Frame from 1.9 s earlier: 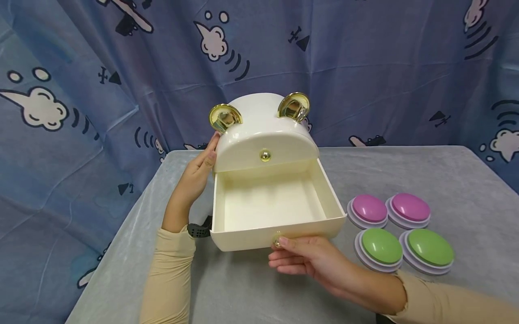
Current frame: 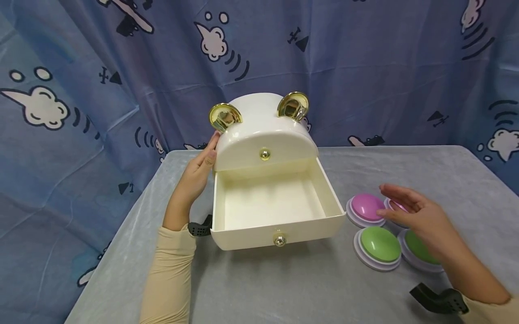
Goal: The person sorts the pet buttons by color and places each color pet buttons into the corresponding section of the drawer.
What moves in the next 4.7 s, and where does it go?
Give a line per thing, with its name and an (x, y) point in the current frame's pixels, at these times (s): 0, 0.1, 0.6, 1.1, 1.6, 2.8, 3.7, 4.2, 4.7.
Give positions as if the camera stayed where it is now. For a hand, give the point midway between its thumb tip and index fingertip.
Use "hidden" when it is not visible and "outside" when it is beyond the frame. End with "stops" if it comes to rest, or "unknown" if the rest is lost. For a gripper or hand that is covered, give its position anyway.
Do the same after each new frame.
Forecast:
pink pet button: (367, 210) (367, 210) (367, 210) (366, 209) (366, 209) (360, 167) (285, 178) (252, 192) (242, 199)
right hand: (387, 195) (386, 196) (382, 200) (375, 203) (373, 206) (369, 165) (292, 179) (260, 189) (249, 196)

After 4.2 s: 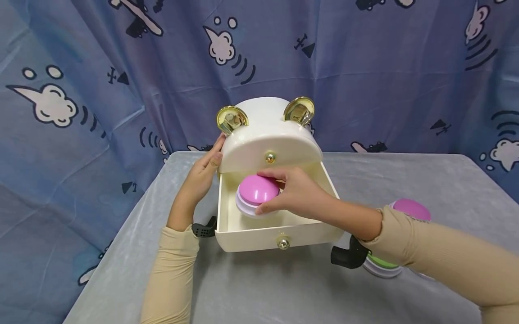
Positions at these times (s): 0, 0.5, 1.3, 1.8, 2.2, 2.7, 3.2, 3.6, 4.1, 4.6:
pink pet button: (258, 194) (247, 202) (247, 210) stops
pink pet button: (411, 212) (411, 212) (411, 212) (411, 212) (411, 212) (411, 212) (411, 212) (411, 212) (411, 212) (422, 217)
right hand: (266, 192) (254, 199) (254, 207) (257, 203) (284, 184) (357, 177) (405, 174) (421, 187) (425, 200) (421, 206)

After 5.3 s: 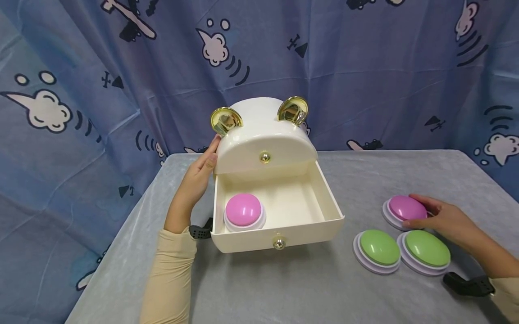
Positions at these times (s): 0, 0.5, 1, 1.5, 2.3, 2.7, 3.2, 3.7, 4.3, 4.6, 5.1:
pink pet button: (405, 212) (405, 193) (382, 170) (354, 161) (301, 176) (286, 189) (282, 200) stops
right hand: (415, 205) (415, 186) (393, 166) (368, 158) (314, 174) (296, 188) (290, 201) (290, 203) (292, 205) (293, 200) (307, 197)

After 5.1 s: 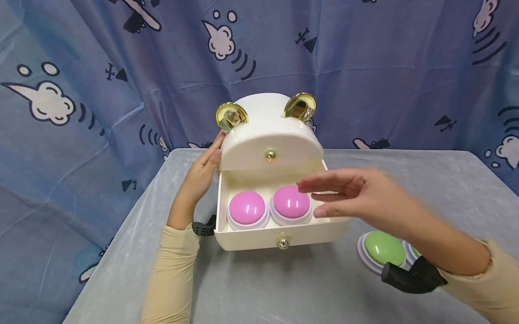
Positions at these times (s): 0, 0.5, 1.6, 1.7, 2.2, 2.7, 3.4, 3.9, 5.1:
white rectangular drawer with gold knob: (280, 211) (280, 211) (280, 211) (280, 211) (280, 210) (278, 202) (277, 193) (274, 186) (271, 179)
right hand: (315, 198) (314, 255) (292, 250) (292, 249) (290, 244) (288, 229) (286, 213) (281, 201) (279, 197)

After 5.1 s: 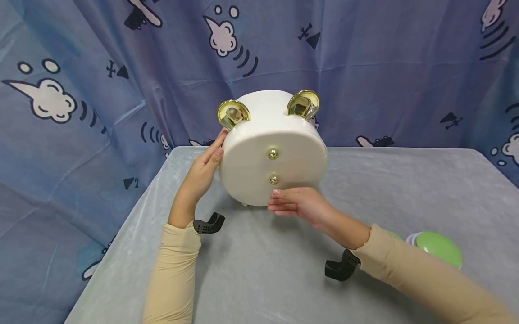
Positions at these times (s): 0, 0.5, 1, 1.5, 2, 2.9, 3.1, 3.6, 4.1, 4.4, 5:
white curved drawer with gold knob: (268, 197) (272, 197) (274, 197) (278, 214) (282, 226) (283, 233) stops
green pet button: (394, 236) (394, 236) (394, 236) (394, 236) (394, 236) (394, 236) (394, 236) (394, 236) (394, 236) (394, 236) (396, 255)
right hand: (281, 196) (281, 201) (281, 205) (286, 235) (290, 259) (301, 283) (327, 270) (385, 231) (401, 236) (402, 238) (393, 245)

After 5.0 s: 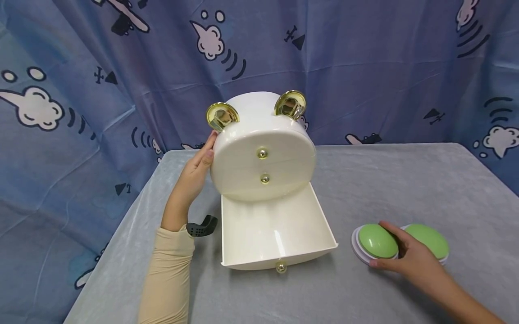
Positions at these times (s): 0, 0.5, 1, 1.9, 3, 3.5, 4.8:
green pet button: (375, 244) (377, 230) (325, 199) (263, 209) (259, 218) (263, 220) (263, 220)
right hand: (383, 239) (382, 224) (333, 195) (271, 204) (268, 209) (292, 199) (426, 214)

